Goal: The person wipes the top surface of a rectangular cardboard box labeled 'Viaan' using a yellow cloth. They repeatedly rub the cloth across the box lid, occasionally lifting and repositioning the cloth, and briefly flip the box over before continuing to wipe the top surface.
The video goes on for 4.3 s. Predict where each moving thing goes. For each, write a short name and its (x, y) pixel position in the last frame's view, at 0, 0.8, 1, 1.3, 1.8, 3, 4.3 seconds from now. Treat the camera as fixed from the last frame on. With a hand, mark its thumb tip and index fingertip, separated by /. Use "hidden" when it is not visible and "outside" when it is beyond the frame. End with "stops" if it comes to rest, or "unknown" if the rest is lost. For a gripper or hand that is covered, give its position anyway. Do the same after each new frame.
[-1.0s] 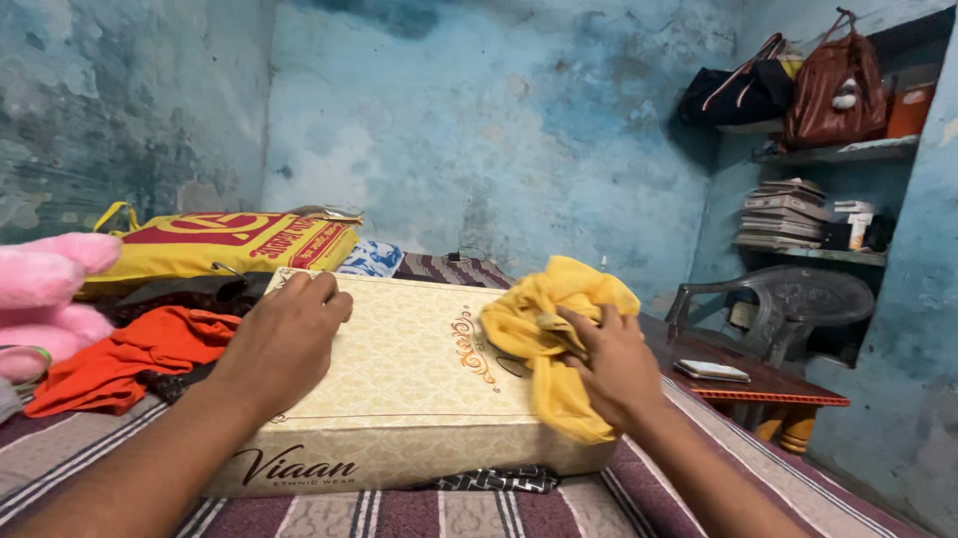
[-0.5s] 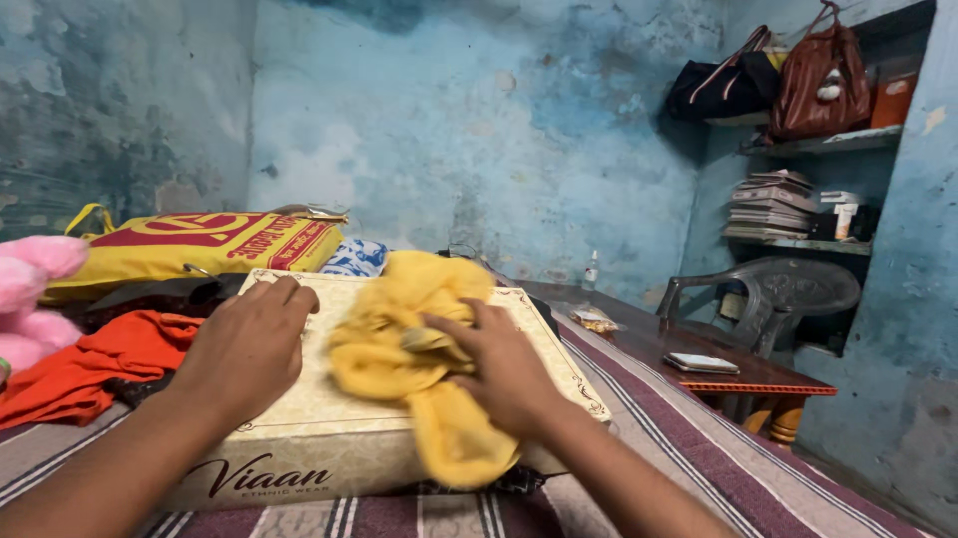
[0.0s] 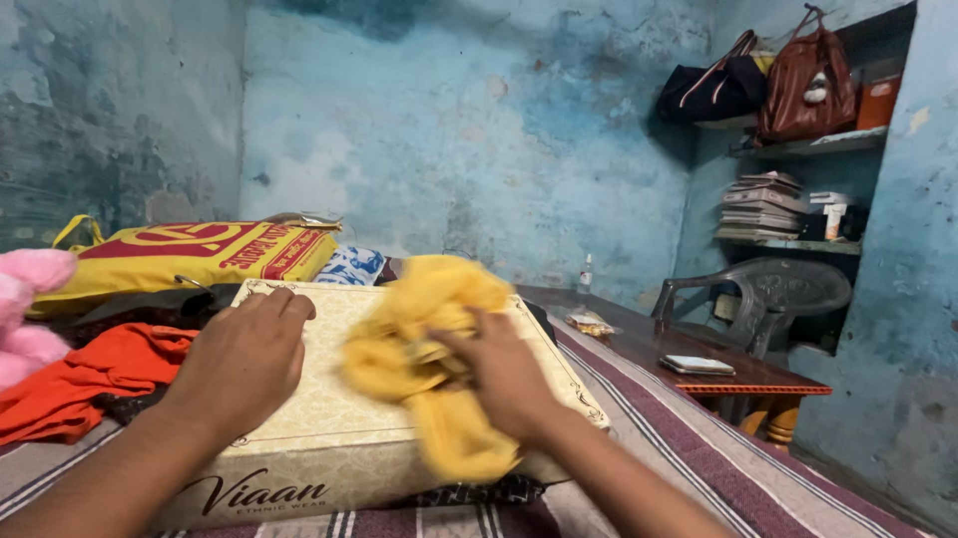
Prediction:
yellow cloth: (430, 351) (443, 323) (368, 331) (442, 307) (406, 304) (377, 370) (362, 383)
left hand: (292, 342)/(304, 313) (292, 335)/(306, 292) (292, 335)/(301, 289) (290, 341)/(299, 306) (286, 342)/(282, 277) (278, 342)/(288, 283) (454, 404)/(413, 313)
right hand: (449, 371)/(421, 323) (443, 345)/(432, 298) (374, 368)/(359, 310) (464, 328)/(445, 276) (413, 323)/(398, 283) (393, 409)/(369, 342) (526, 298)/(526, 313)

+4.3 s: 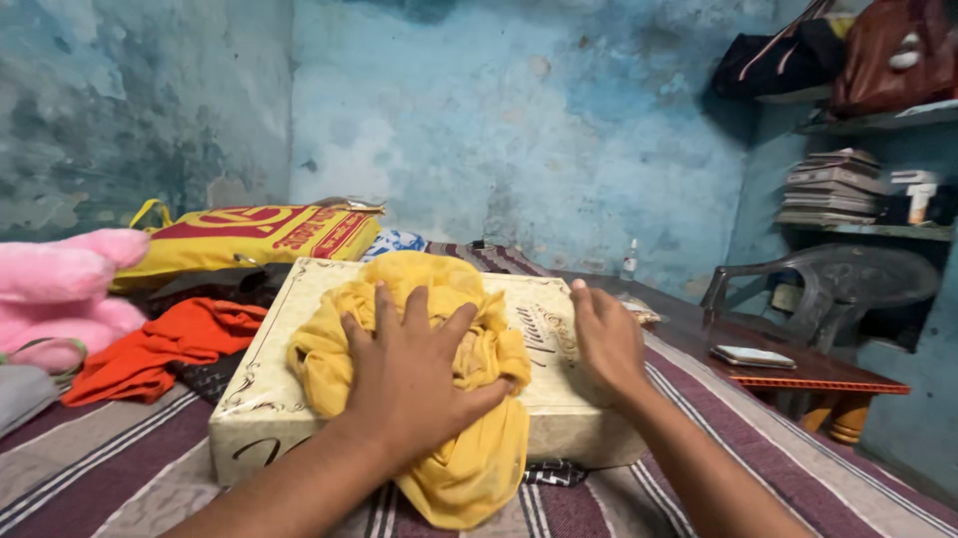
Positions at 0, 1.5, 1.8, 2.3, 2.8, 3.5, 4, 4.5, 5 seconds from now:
yellow cloth: (416, 366) (316, 295) (461, 323) (316, 296) (424, 343) (381, 354) (363, 347) (314, 328) (368, 331)
left hand: (508, 390)/(465, 298) (388, 311)/(366, 258) (523, 360)/(518, 300) (387, 317)/(368, 261) (491, 381)/(484, 317) (463, 380)/(452, 315) (431, 364)/(422, 293) (413, 353)/(393, 290) (452, 353)/(433, 298)
right hand: (578, 284)/(577, 300) (514, 343)/(531, 327) (536, 345)/(545, 336) (542, 347)/(534, 324) stops

